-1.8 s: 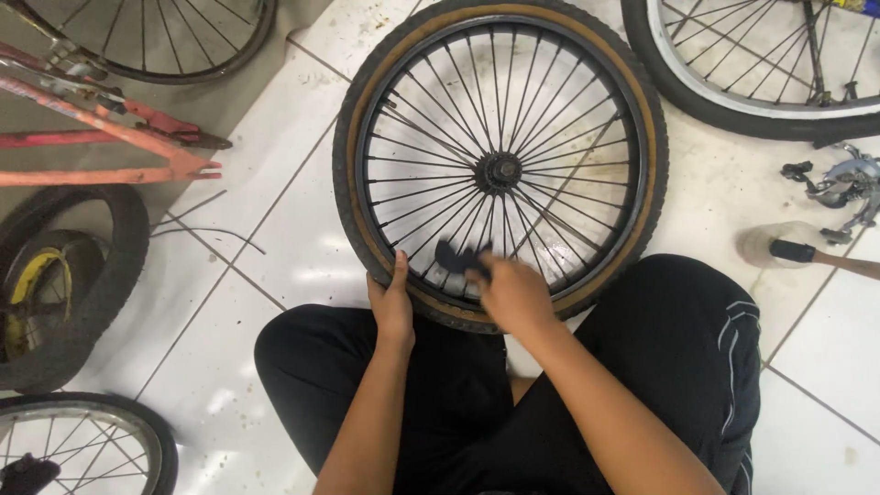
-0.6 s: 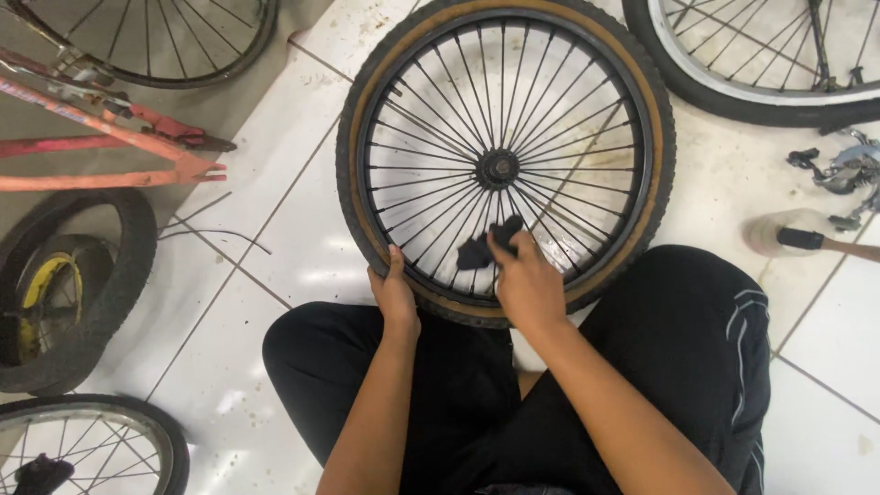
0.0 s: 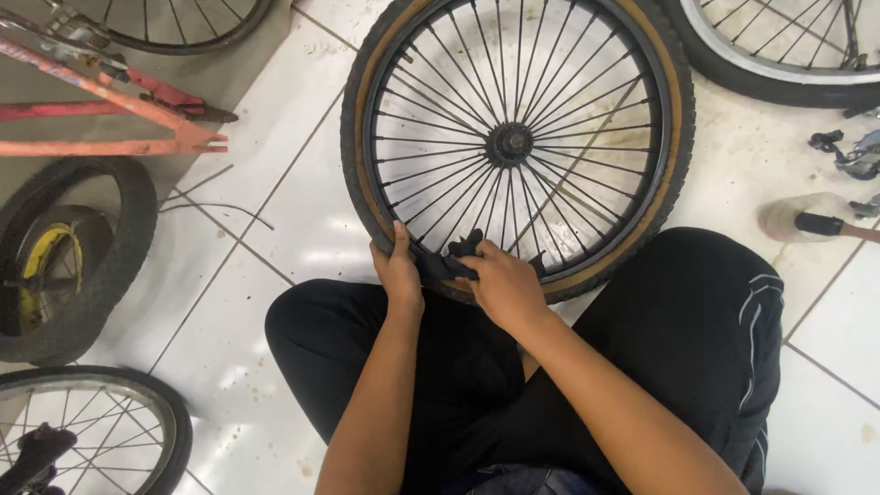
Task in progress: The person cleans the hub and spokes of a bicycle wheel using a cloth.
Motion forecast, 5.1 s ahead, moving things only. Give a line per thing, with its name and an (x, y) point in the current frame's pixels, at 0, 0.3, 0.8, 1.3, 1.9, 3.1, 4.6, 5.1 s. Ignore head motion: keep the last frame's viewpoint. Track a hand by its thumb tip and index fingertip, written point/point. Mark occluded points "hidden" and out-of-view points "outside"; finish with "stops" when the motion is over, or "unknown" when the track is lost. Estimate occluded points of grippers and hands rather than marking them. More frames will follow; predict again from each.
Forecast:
black cloth: (461, 258) (502, 276) (485, 274) (481, 279) (488, 279) (485, 227) (512, 271) (483, 273)
left hand: (401, 210)/(384, 222) (399, 209)/(384, 222) (386, 200)/(367, 219) (394, 215)/(380, 239) (393, 206)/(379, 229) (401, 212)/(382, 246) (397, 203)/(381, 240) (425, 236)/(391, 243)
right hand: (469, 280)/(462, 265) (520, 287)/(520, 271) (504, 280)/(497, 266) (501, 284)/(495, 269) (508, 290)/(499, 277) (514, 256)/(486, 231) (506, 281)/(527, 280) (478, 291)/(496, 278)

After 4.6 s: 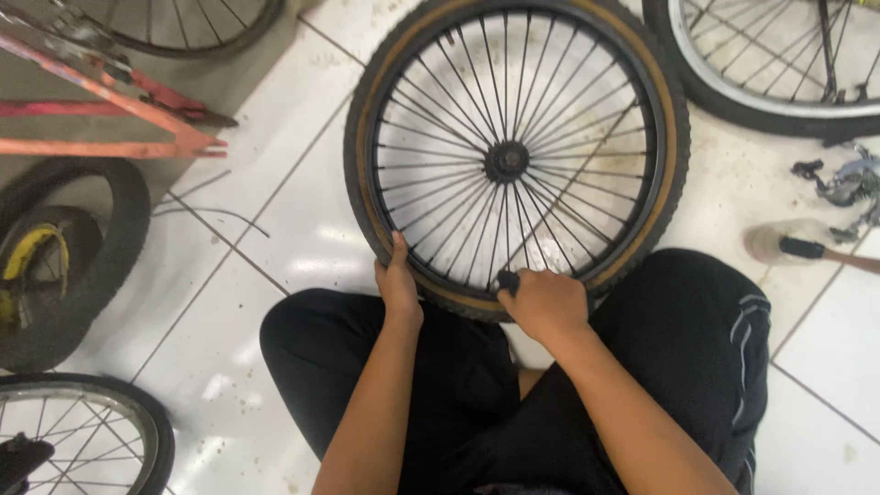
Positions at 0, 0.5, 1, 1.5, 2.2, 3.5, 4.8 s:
black cloth: (509, 282) (481, 283) (489, 276) (507, 183) (511, 181) (498, 228) (464, 260)
left hand: (399, 210)/(379, 246) (424, 244)/(389, 250) (420, 241)/(369, 247) (426, 230)/(369, 240) stops
right hand: (503, 292)/(524, 291) (475, 301)/(492, 288) (485, 287)/(495, 272) (517, 201)/(523, 163) (497, 200)/(520, 160) (503, 269)/(494, 241) (456, 287)/(459, 278)

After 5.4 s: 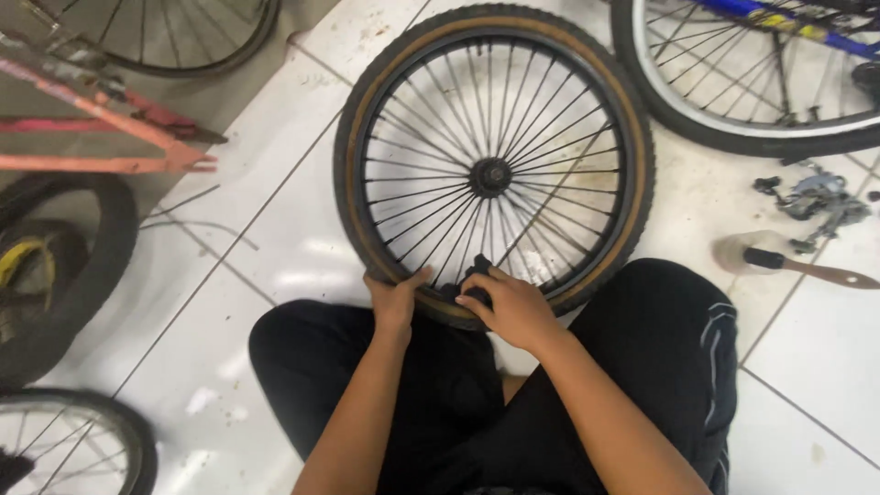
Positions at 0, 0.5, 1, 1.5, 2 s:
black cloth: (474, 285) (479, 269) (471, 267) (504, 216) (486, 224)
left hand: (432, 262)/(380, 261) (441, 252)/(399, 266) (427, 243)/(391, 260) (421, 234)/(377, 265) (417, 235)/(387, 253)
right hand: (461, 302)/(462, 296) (473, 285)/(472, 278) (470, 290)/(467, 282) (515, 239)/(504, 196) (495, 247)/(484, 225)

